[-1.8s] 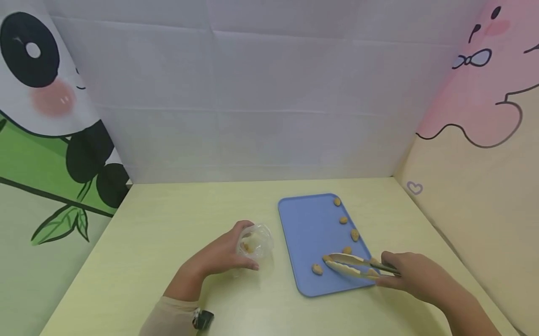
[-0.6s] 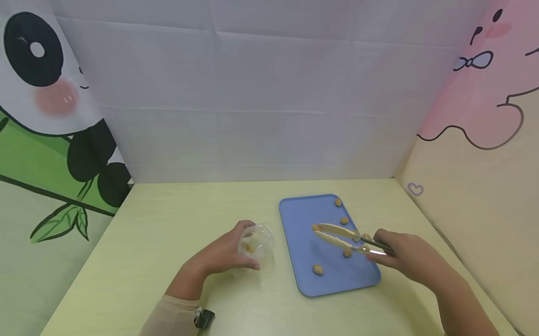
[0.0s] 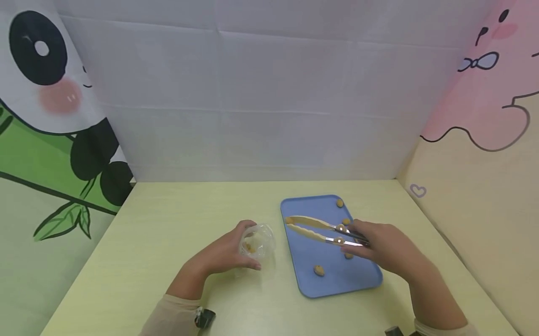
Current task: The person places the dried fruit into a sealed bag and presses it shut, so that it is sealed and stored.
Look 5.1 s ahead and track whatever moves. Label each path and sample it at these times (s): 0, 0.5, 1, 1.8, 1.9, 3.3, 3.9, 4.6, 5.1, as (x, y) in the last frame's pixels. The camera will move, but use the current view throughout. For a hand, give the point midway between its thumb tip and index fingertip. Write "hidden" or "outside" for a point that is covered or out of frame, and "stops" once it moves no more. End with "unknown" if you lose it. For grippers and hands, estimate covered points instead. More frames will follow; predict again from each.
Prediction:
cream-tipped metal tongs: (332, 232) (308, 236) (299, 240) (311, 238) (316, 238) (358, 270) (358, 273) (351, 261) (334, 247)
small tan dried fruit: (289, 220) (264, 226) (256, 231) hidden hidden hidden hidden hidden hidden
small tan dried fruit: (319, 271) (319, 271) (319, 271) (319, 271) (319, 271) (319, 271) (322, 267) (316, 250) (297, 237)
right hand: (338, 245) (317, 246) (306, 249) (316, 249) (321, 250) (365, 281) (365, 282) (359, 271) (340, 257)

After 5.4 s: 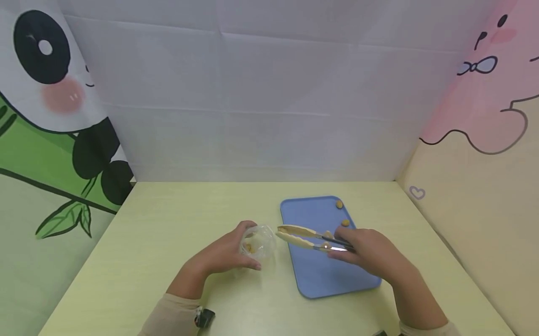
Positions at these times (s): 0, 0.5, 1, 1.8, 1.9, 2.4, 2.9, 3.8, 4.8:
cream-tipped metal tongs: (321, 241) (306, 236) (296, 235) (319, 231) (325, 232) (352, 238) (371, 252) (382, 264) (381, 261)
small tan dried fruit: (283, 231) (268, 228) hidden hidden hidden hidden hidden hidden hidden
right hand: (326, 250) (310, 245) (301, 247) (325, 244) (330, 244) (358, 250) (378, 266) (392, 277) (392, 272)

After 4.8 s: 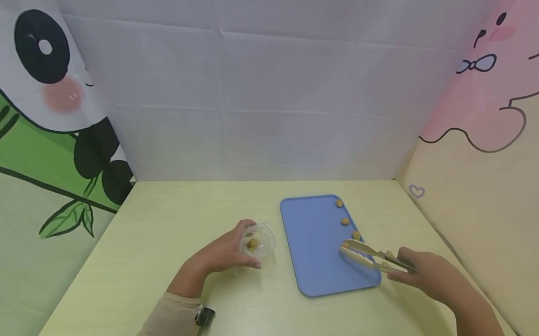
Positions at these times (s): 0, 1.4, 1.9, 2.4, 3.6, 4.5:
cream-tipped metal tongs: (378, 260) (336, 232) (313, 233) (298, 235) (333, 228) (371, 239)
small tan dried fruit: (346, 245) (299, 218) (273, 222) (258, 227) hidden hidden
right hand: (388, 271) (343, 245) (319, 244) (305, 246) (342, 244) (378, 252)

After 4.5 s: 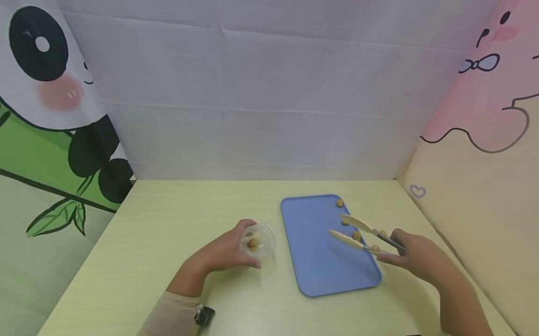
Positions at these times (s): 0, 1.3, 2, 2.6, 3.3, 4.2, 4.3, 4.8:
cream-tipped metal tongs: (371, 240) (383, 247) (383, 249) (379, 248) (357, 232) (315, 228) (310, 229) (296, 233)
small tan dried fruit: (357, 236) (357, 236) (357, 236) (353, 234) (328, 220) (279, 219) (274, 220) hidden
right hand: (377, 252) (390, 261) (389, 263) (386, 260) (366, 246) (321, 241) (317, 241) (303, 246)

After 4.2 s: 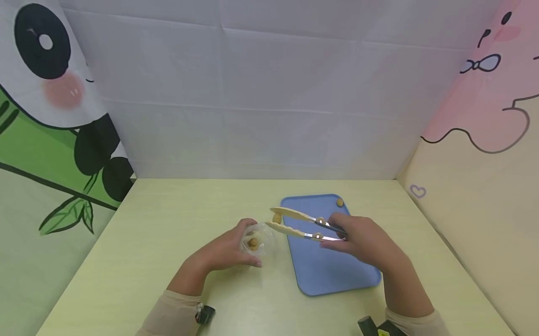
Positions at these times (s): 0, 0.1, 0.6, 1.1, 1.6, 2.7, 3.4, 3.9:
cream-tipped metal tongs: (312, 228) (308, 229) (294, 232) (309, 225) (338, 215) (370, 228) stops
right hand: (319, 240) (315, 240) (301, 244) (316, 237) (341, 228) (370, 241) stops

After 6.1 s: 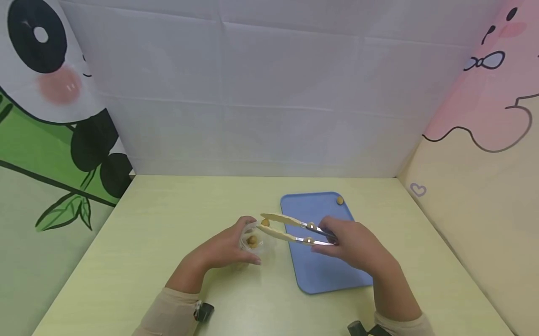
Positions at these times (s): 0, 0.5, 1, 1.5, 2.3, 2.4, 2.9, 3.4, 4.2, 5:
cream-tipped metal tongs: (302, 232) (300, 233) (342, 210) (351, 209) (355, 214) (356, 214) (356, 215) (356, 214) (336, 210) (316, 228)
small tan dried fruit: (340, 200) (340, 200) (340, 200) (340, 200) (340, 200) (340, 200) (338, 202) (337, 201) (308, 193) hidden
right hand: (310, 244) (307, 246) (345, 224) (351, 223) (351, 227) (352, 227) (355, 228) (355, 227) (337, 222) (321, 242)

